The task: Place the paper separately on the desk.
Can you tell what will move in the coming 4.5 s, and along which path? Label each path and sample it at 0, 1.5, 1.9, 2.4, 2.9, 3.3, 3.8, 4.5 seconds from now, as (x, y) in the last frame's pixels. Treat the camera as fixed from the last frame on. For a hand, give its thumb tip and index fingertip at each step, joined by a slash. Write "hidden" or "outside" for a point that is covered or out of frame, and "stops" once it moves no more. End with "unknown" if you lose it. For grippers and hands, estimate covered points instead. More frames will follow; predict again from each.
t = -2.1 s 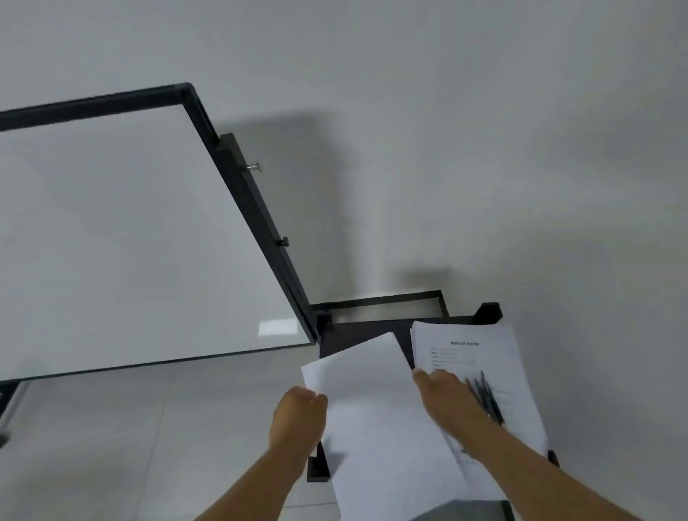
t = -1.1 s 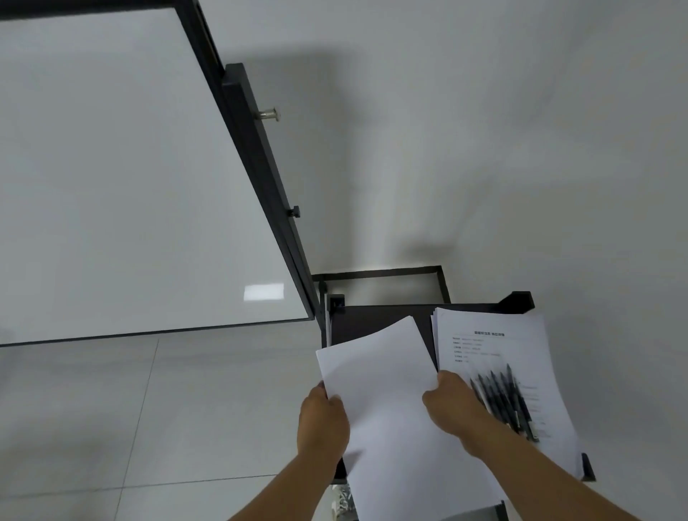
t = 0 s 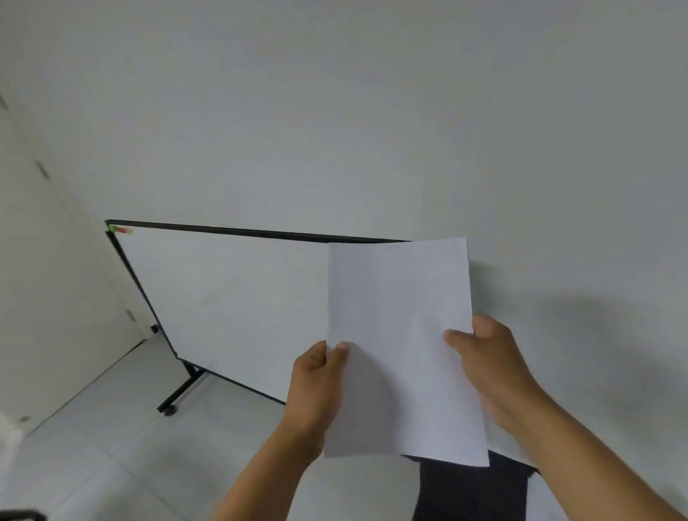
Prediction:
stack of white paper: (403, 351) outside outside outside outside outside outside outside
left hand: (343, 345)/(341, 374) outside outside outside outside outside outside outside
right hand: (452, 342)/(445, 339) outside outside outside outside outside outside outside

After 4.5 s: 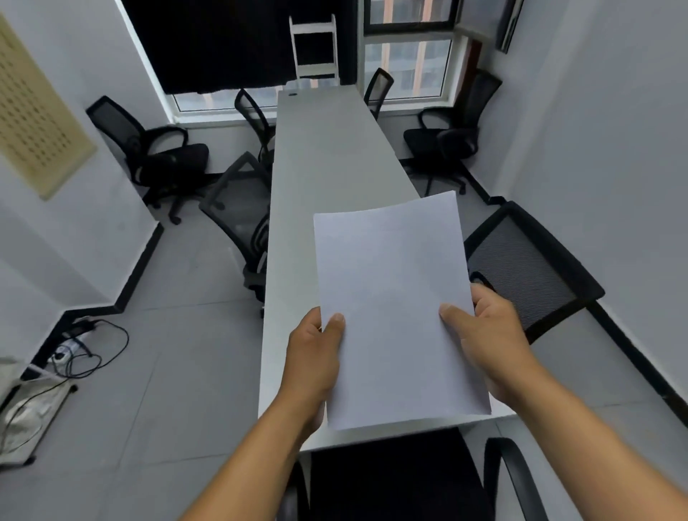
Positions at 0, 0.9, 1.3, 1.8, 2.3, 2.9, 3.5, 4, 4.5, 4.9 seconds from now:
stack of white paper: (396, 312) (374, 381) (371, 387) (349, 390) (359, 393) (377, 387) (355, 349) (274, 352) outside outside
white paper sheet: hidden hidden (429, 368) (441, 389) (449, 385) (440, 365) stops
left hand: (337, 321)/(352, 320) (318, 390)/(334, 376) (319, 393)/(332, 378) (304, 393)/(319, 388) (312, 392)/(326, 387) (326, 388)/(341, 379) (293, 359)/(314, 356) (209, 366)/(216, 350) outside outside
right hand: (447, 308)/(441, 304) (415, 368)/(415, 357) (433, 368)/(434, 360) (467, 369)/(471, 359) (476, 373)/(488, 362) (433, 350)/(435, 365) (403, 349)/(394, 340) (339, 349)/(327, 336) outside outside

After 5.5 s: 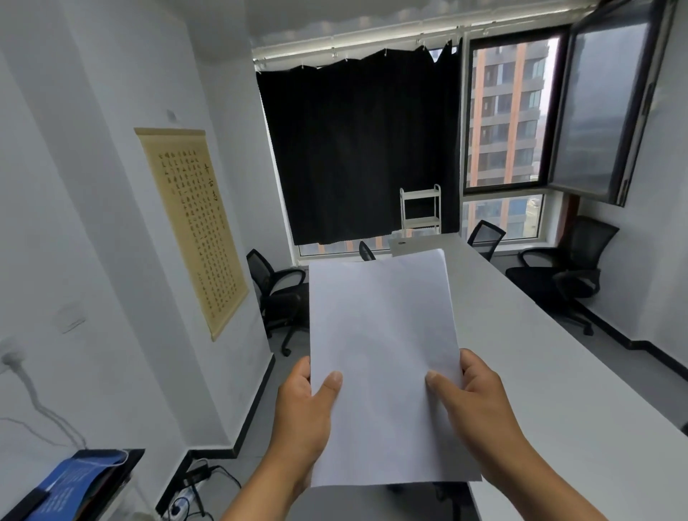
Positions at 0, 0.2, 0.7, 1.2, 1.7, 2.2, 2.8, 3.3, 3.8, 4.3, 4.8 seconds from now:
stack of white paper: (386, 368) (385, 336) (389, 290) (458, 300) (490, 318) (496, 362) (504, 401) (489, 387) (489, 384) (488, 376) (493, 382)
white paper sheet: hidden hidden hidden hidden hidden hidden hidden (513, 453) (527, 476) stops
left hand: (334, 371)/(337, 360) (342, 337)/(346, 327) (362, 287)/(366, 281) (435, 292)/(440, 290) (471, 307)/(476, 307) (487, 350)/(491, 350) (494, 369)/(487, 382) (484, 371)/(482, 378) (481, 356)/(474, 365) (479, 352)/(482, 359) (482, 353)/(488, 361)
right hand: (436, 378)/(429, 363) (428, 343)/(422, 330) (416, 299)/(414, 291) (482, 312)/(481, 305) (509, 331)/(510, 325) (509, 381)/(510, 376) (517, 429)/(528, 432) (525, 473)/(523, 469) (537, 500)/(539, 499) (536, 501)/(544, 506) (542, 464)/(548, 474)

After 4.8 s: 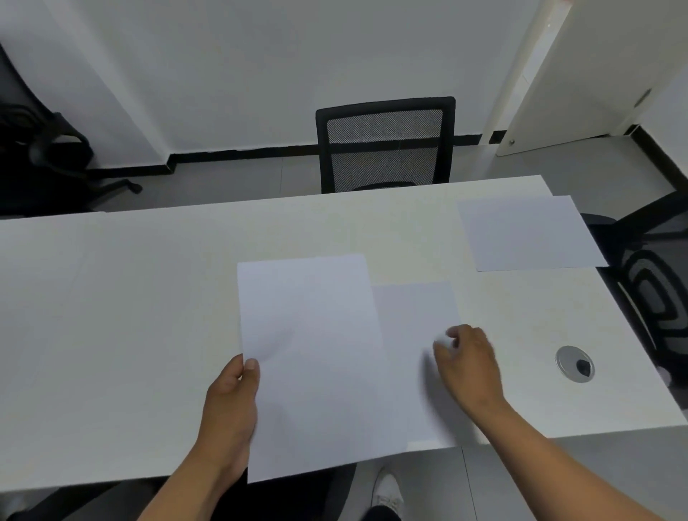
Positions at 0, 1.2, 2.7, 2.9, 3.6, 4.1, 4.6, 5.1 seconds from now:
stack of white paper: (317, 363) (99, 459) (131, 382) (141, 379) (103, 386) (105, 386) (104, 388) (86, 378)
white paper sheet: hidden hidden hidden hidden (217, 376) (249, 376) (254, 382) (261, 373)
left hand: (251, 363)/(273, 358) outside/(39, 459) (66, 379)/(89, 377) (78, 376)/(101, 375) (69, 382)/(90, 376) (37, 388)/(60, 382) (32, 391)/(55, 388) (15, 379)/(38, 370)
right hand: (440, 344)/(447, 342) (158, 433)/(185, 447) (182, 363)/(189, 357) (194, 365)/(199, 369) (249, 363)/(252, 380) (278, 376)/(275, 386) (274, 375)/(282, 380) (180, 341)/(181, 367)

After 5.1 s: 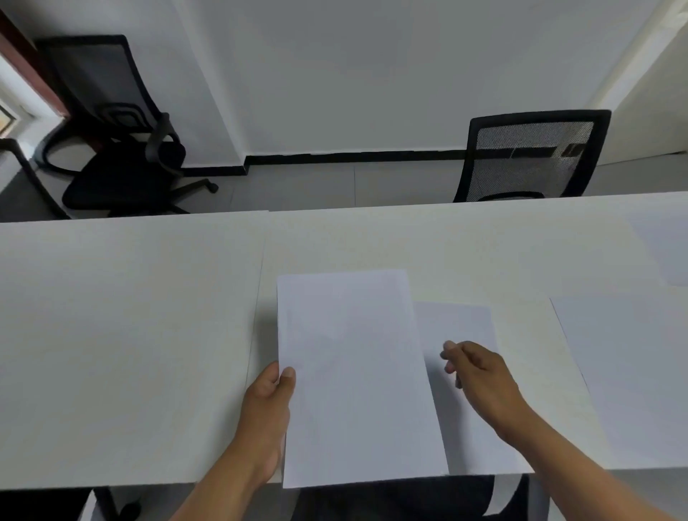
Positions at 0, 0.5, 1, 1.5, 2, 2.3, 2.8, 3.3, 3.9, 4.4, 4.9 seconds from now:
stack of white paper: (354, 376) (325, 368) (310, 398) (278, 487) (198, 447) (176, 427) (205, 399) (218, 398) (149, 391) (140, 380) (139, 385)
white paper sheet: hidden hidden hidden hidden hidden hidden hidden hidden (263, 395) (281, 391) (284, 398)
left hand: (288, 373)/(306, 366) (256, 359)/(277, 351) (229, 393)/(254, 384) (170, 483)/(203, 463) (105, 440)/(137, 431) (101, 416)/(129, 412) (141, 392)/(162, 393) (156, 393)/(178, 390) (112, 387)/(134, 381) (75, 383)/(99, 374) (71, 385)/(95, 374)
right hand: (450, 344)/(449, 370) (377, 357)/(402, 381) (370, 386)/(388, 407) (353, 475)/(375, 491) (260, 438)/(286, 459) (228, 420)/(245, 441) (258, 389)/(267, 412) (270, 387)/(272, 406) (297, 382)/(305, 396) (313, 383)/(315, 399) (314, 389)/(317, 405)

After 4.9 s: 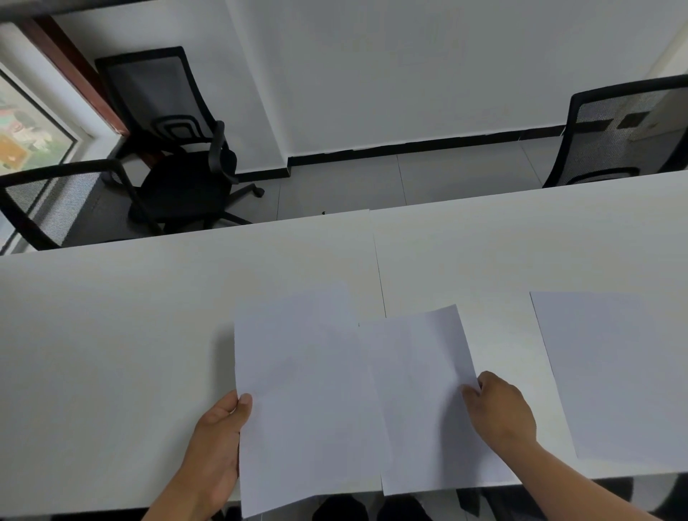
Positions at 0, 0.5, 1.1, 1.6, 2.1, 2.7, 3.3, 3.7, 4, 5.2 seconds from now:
stack of white paper: (307, 395) (319, 400) (334, 393) (327, 372) (252, 389) (149, 406) (175, 407) (154, 414) (88, 420) (136, 407)
white paper sheet: hidden hidden hidden hidden hidden hidden hidden (178, 412) (190, 409) (261, 408)
left hand: (248, 400)/(265, 387) (262, 402)/(279, 391) (273, 392)/(290, 383) (255, 384)/(275, 373) (184, 396)/(204, 406) (84, 401)/(107, 419) (107, 405)/(125, 416) (97, 410)/(106, 409) (70, 414)/(79, 413) (84, 398)/(93, 394)
right hand: (474, 389)/(484, 406) (471, 387)/(486, 398) (442, 376)/(453, 374) (394, 338)/(417, 376) (303, 369)/(325, 394) (201, 392)/(199, 411) (233, 390)/(237, 416) (220, 402)/(226, 424) (226, 402)/(233, 423) (268, 400)/(289, 402)

